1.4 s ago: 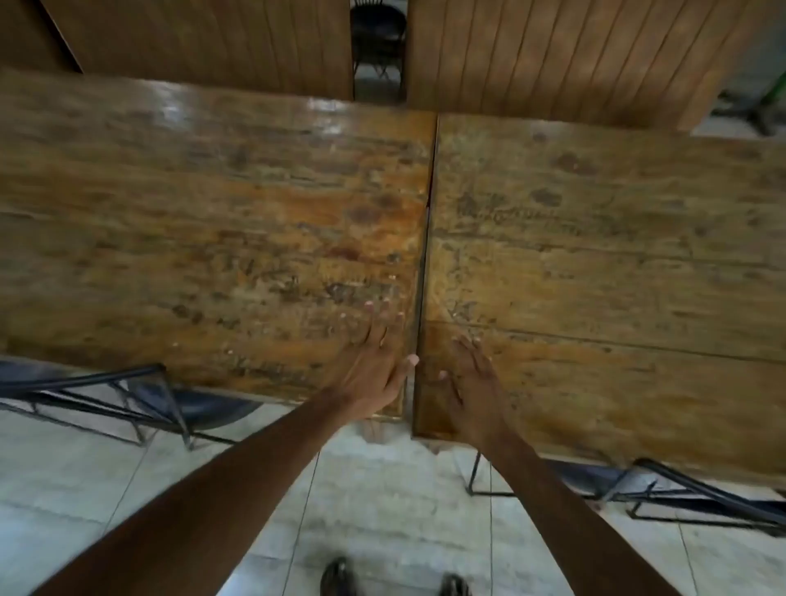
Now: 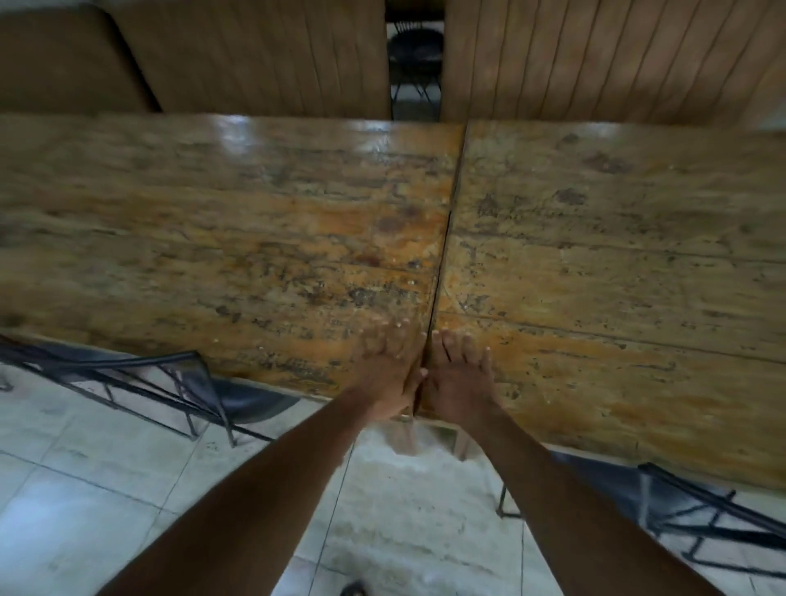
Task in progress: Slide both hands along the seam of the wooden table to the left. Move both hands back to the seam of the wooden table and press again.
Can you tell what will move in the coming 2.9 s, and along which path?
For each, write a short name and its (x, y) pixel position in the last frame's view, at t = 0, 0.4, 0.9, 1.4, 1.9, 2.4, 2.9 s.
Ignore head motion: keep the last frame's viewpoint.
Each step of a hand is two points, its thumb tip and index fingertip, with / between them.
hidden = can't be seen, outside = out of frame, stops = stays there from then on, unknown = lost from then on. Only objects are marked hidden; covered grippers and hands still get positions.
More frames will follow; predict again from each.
left hand: (424, 369)/(421, 331) (135, 328)/(121, 269) outside outside outside outside outside
right hand: (423, 371)/(436, 331) (184, 328)/(200, 273) outside outside outside outside outside

